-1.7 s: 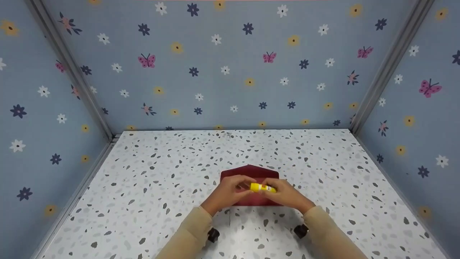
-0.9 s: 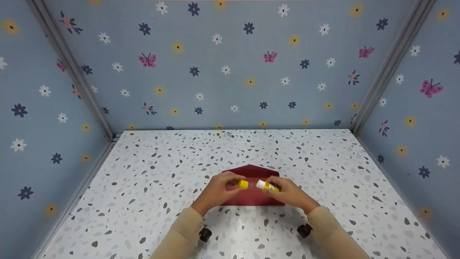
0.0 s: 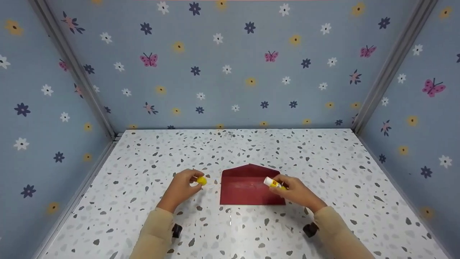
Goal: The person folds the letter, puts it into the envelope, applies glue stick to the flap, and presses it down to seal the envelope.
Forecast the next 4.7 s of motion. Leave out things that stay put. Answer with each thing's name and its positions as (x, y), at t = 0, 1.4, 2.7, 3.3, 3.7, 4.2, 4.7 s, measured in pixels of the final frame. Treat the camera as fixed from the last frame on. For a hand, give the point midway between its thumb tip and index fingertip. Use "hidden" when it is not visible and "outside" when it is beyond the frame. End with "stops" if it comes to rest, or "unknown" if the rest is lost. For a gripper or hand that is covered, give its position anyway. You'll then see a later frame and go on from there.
yellow and white glue stick: (275, 185) (277, 184) (267, 178) (258, 178) (257, 177) (251, 174) (251, 173)
yellow glue stick cap: (202, 181) (189, 184) stops
left hand: (198, 177) (187, 176) (235, 175) (252, 175) (250, 173) (244, 167) (244, 166)
right hand: (265, 183) (268, 182) (259, 177) (254, 178) stops

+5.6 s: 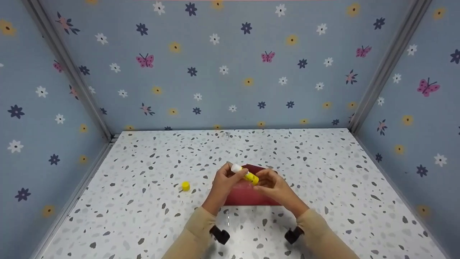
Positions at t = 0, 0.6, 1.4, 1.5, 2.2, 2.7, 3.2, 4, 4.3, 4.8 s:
yellow and white glue stick: (245, 174) (247, 172) (248, 177) (247, 176) (246, 175) (251, 175) (255, 175) (263, 174) (264, 174) (267, 173)
left hand: (238, 167) (240, 166) (243, 167) (242, 167) (240, 166) (243, 168) (246, 173) (235, 183) (232, 198) (232, 204)
right hand: (250, 178) (251, 175) (249, 179) (248, 179) (246, 176) (247, 174) (251, 170) (260, 164) stops

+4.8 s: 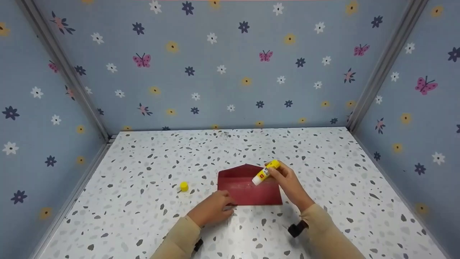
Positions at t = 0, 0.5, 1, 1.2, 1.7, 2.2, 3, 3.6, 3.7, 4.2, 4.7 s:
yellow and white glue stick: (265, 173) (270, 170) (276, 173) (275, 174) (273, 176) (262, 177) (269, 176) (265, 176) (261, 176) (247, 178) (258, 178)
right hand: (262, 163) (266, 162) (267, 166) (267, 167) (264, 170) (255, 172) (261, 170) (256, 170) (253, 171) (239, 173) (249, 173)

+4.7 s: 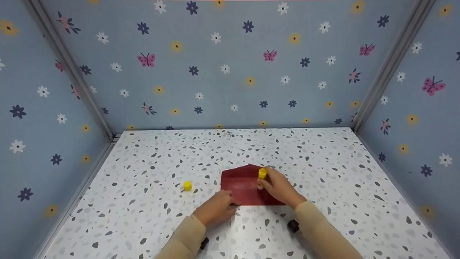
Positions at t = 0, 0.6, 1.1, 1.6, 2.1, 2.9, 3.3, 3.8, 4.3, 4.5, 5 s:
yellow and white glue stick: (262, 178) (253, 180) (249, 179) (260, 178) (253, 179) (231, 176) (229, 177) (247, 178) (249, 178) (246, 178) (234, 177)
right hand: (253, 173) (245, 176) (241, 174) (251, 172) (245, 173) (224, 172) (222, 172) (239, 171) (242, 172) (238, 172) (226, 172)

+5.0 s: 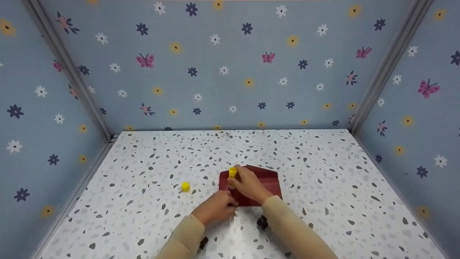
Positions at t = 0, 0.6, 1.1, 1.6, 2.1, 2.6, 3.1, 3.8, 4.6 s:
yellow and white glue stick: (232, 178) (230, 179) (243, 178) (252, 178) (257, 177) (262, 173) (266, 168) (260, 165) (250, 169)
left hand: (232, 204) (232, 204) (232, 205) (233, 203) (233, 203) (232, 204) (233, 202) (239, 178) (241, 164)
right hand: (225, 173) (222, 173) (235, 172) (245, 172) (249, 171) (256, 165) (261, 160) (258, 158) (249, 166)

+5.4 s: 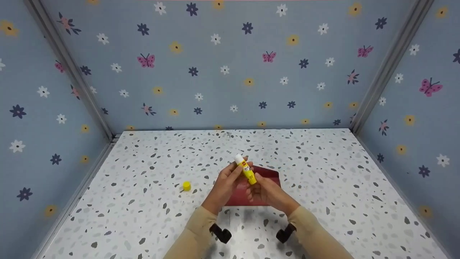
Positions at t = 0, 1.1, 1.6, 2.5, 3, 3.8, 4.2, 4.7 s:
left hand: (239, 159) (240, 162) (239, 162) (243, 165) (239, 161) (240, 162) (240, 163) (223, 161)

